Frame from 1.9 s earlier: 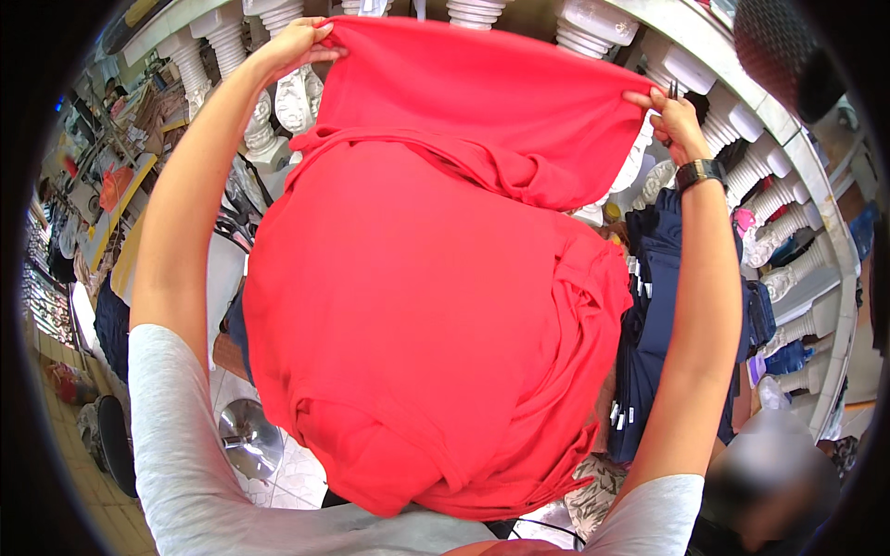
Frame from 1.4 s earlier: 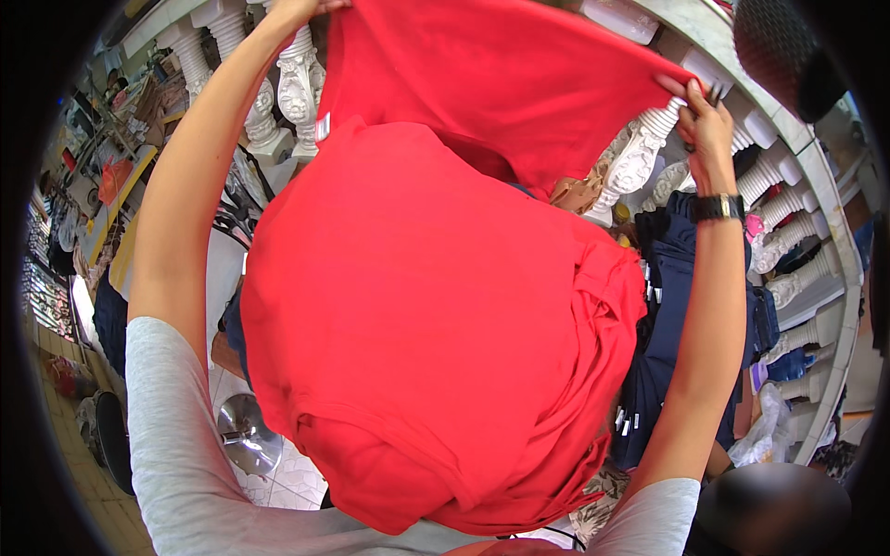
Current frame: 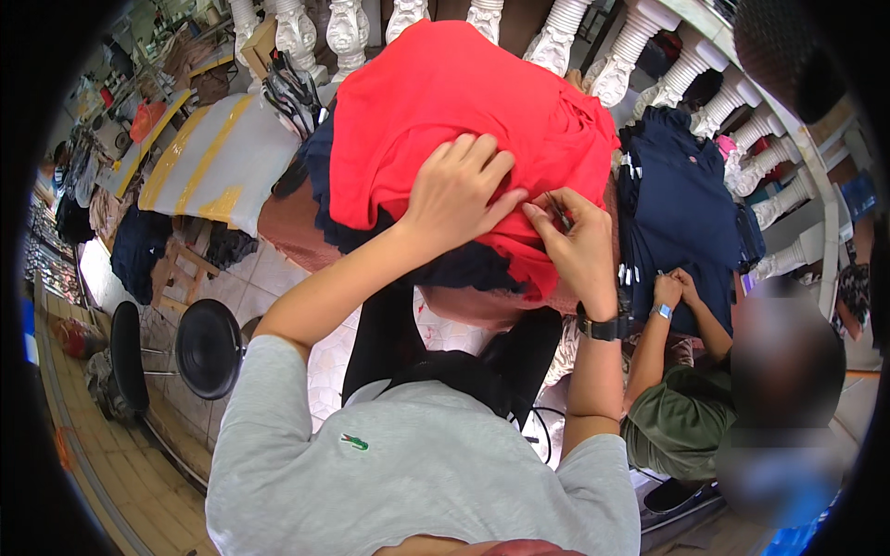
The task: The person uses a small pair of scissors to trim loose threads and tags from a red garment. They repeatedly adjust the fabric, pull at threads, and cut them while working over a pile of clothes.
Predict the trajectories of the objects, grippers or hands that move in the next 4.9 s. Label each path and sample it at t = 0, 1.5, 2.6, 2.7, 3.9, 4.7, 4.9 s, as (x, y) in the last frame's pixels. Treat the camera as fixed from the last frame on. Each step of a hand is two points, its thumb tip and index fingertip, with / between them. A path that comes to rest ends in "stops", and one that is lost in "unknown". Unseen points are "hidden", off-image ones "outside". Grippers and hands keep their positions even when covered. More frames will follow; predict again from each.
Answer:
red T-shirt: (459, 118) (494, 123) (512, 126) (511, 126) (500, 115) stops
small black thread scissors: (558, 213) (610, 227) (577, 268) (572, 263) (627, 197) (613, 234) (583, 252)
left hand: (518, 190)/(501, 172) (597, 193)/(591, 183) (547, 226)/(550, 218) (547, 227)/(550, 218) (560, 172)/(568, 160) (571, 204)/(569, 198) (568, 208)/(568, 203)
right hand: (535, 204)/(543, 206) (578, 208)/(586, 198) (598, 239)/(564, 255) (591, 237)/(552, 257) (613, 181)/(600, 191) (645, 214)/(604, 209) (601, 227)/(566, 243)

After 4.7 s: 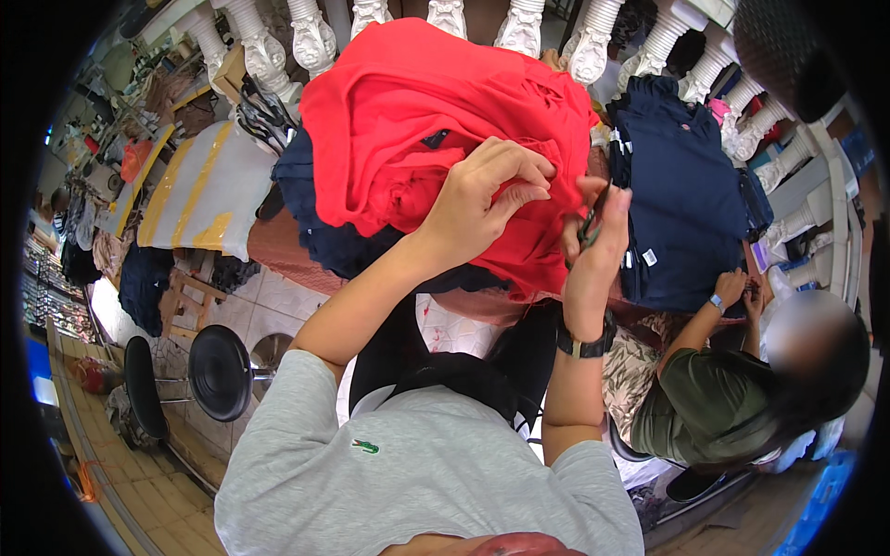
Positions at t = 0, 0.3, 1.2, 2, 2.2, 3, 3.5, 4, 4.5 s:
small black thread scissors: (591, 218) (559, 242) (573, 220) (590, 226) (579, 233) (528, 238) (531, 234) (567, 230) (573, 231)
left hand: (538, 191)/(534, 186) (535, 197)/(533, 191) (516, 176)/(521, 168) (537, 203)/(527, 187) (533, 203)/(523, 194) (523, 203)/(510, 197) (526, 209)/(512, 204) (498, 212)/(484, 206) (508, 202)/(509, 177)
right hand: (625, 191)/(578, 192) (576, 213)/(540, 235) (540, 194)/(544, 187) (553, 197)/(557, 193) (547, 202)/(549, 197) (540, 206)/(509, 236) (543, 201)/(519, 239) (535, 204)/(541, 190) (532, 206)/(539, 187)

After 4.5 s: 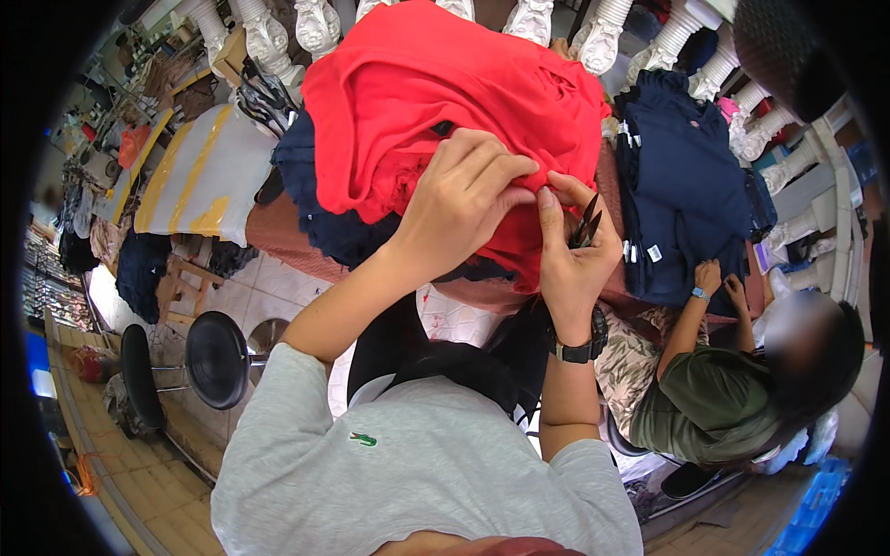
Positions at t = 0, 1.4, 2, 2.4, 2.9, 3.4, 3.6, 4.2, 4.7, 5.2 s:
red T-shirt: (455, 95) (453, 95) (452, 100) (452, 103) (447, 87) (442, 88) (439, 84) (445, 83) (456, 98) (445, 98)
small black thread scissors: (585, 225) (575, 196) (582, 194) (586, 193) (592, 191) (611, 159) (605, 169) (581, 209) (574, 213) (528, 210)
left hand: (519, 192)/(523, 167) (515, 189)/(513, 186) (514, 196)/(512, 194) (517, 229)/(514, 215) (529, 166)/(522, 147) (520, 157)/(534, 101) (526, 146)/(539, 99) (503, 127)/(503, 141) (491, 234)/(474, 223) (471, 162)/(467, 164)
right hand: (544, 198)/(552, 179) (549, 177)/(550, 186) (534, 209)/(519, 230) (545, 198)/(530, 233) (565, 184)/(566, 163) (584, 135)/(575, 133) (609, 127)/(601, 82) (529, 174)/(545, 192) (553, 208)/(553, 210) (526, 211)/(509, 177)

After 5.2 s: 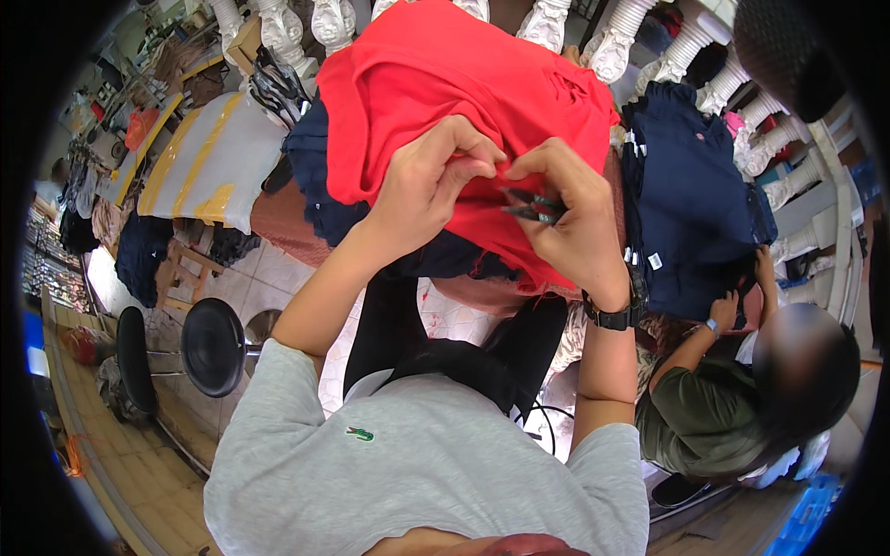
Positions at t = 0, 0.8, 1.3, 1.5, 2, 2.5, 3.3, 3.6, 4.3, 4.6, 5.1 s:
red T-shirt: (463, 93) (473, 94) (473, 91) (472, 89) (472, 90) (469, 87) (467, 90) (467, 90) (466, 82) (468, 58) (479, 89)
small black thread scissors: (537, 207) (589, 217) (562, 189) (580, 184) (609, 184) (601, 194) (555, 199) (570, 200) (607, 204) (633, 171) (675, 139)
left hand: (484, 157)/(480, 159) (532, 184)/(522, 189) (501, 140)/(509, 149) (517, 162)/(505, 149) (514, 175)/(513, 162) (536, 176)/(535, 159) (537, 169)/(531, 170) (538, 177)/(532, 177) (547, 154)/(535, 138) (537, 106)/(559, 56) (513, 119)/(523, 51)
right hand: (534, 209)/(520, 174) (561, 200)/(551, 209) (531, 173)/(554, 161) (545, 167)/(553, 161) (571, 163)/(573, 149) (563, 166)/(567, 154) (561, 202)/(537, 224) (559, 186)/(540, 207) (568, 186)/(590, 162) (598, 148)/(602, 137) (645, 113)/(645, 127)

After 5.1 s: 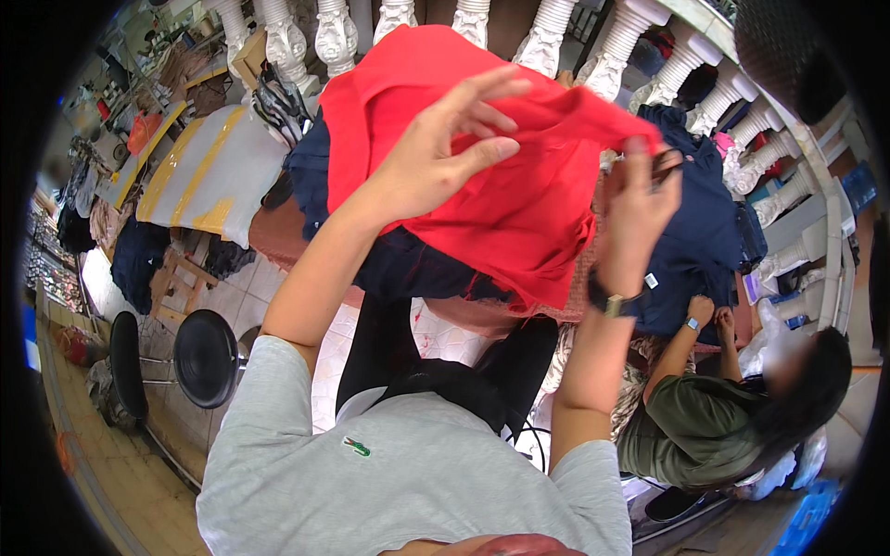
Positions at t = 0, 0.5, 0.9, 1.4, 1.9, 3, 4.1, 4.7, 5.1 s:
red T-shirt: (480, 118) (447, 117) (457, 99) (496, 48) (538, 7) (448, 93) (456, 94) (456, 119) (459, 118)
small black thread scissors: (663, 167) (618, 160) (439, 149) (661, 88) (745, 89) (616, 183) (574, 175) (533, 216) (507, 237)
left hand: (511, 148)/(523, 83) (348, 190)/(336, 177) (336, 118)/(336, 67) (415, 77)/(408, 44) outside (514, 152)/(526, 126) (494, 144)/(493, 141) (492, 198)/(500, 183) (477, 177)/(477, 176)
right hand: (635, 142)/(634, 155) (587, 137)/(604, 127) (390, 154)/(410, 146) (650, 41)/(660, 52) (732, 23)/(728, 25) (575, 176)/(583, 172) (541, 154)/(541, 160) (505, 198)/(516, 197) (533, 194)/(485, 232)

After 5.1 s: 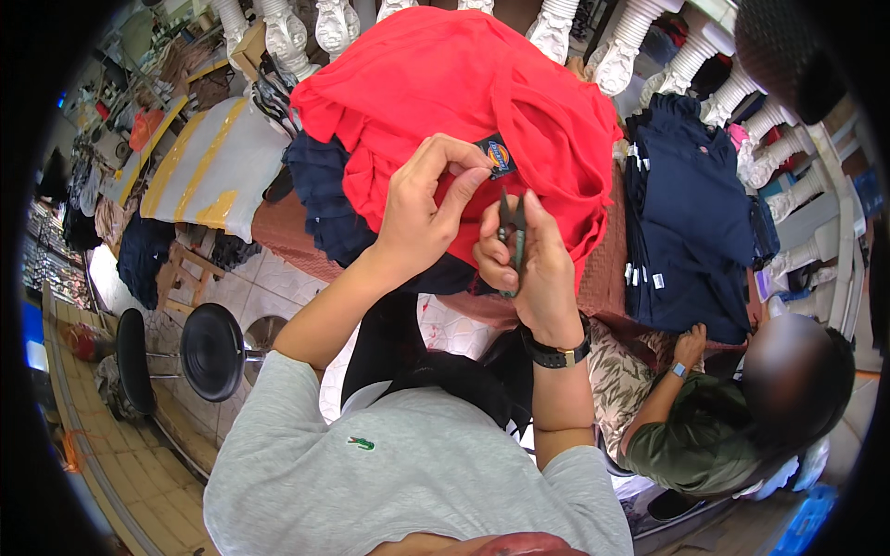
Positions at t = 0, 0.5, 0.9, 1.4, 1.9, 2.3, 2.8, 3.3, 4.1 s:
red T-shirt: (459, 108) (459, 109) (455, 105) (454, 84) (441, 67) (461, 44) (472, 101) stops
small black thread scissors: (512, 236) (499, 227) (497, 225) (532, 38) (576, 71) (614, 105) (660, 155) (581, 164) (571, 178)
left hand: (479, 171)/(479, 170) (474, 177)/(479, 177) (477, 193)/(477, 194) (440, 55)/(423, 44) (385, 117)/(389, 93) outside (366, 153)/(409, 132) (500, 145)/(487, 112) (490, 123)/(486, 124)
right hand: (539, 190)/(488, 230) (513, 183)/(487, 216) (509, 182)/(490, 219) (496, 37)/(521, 36) (535, 51)/(547, 13) outside (616, 171)/(619, 130) (539, 154)/(549, 149) (533, 161)/(541, 156)

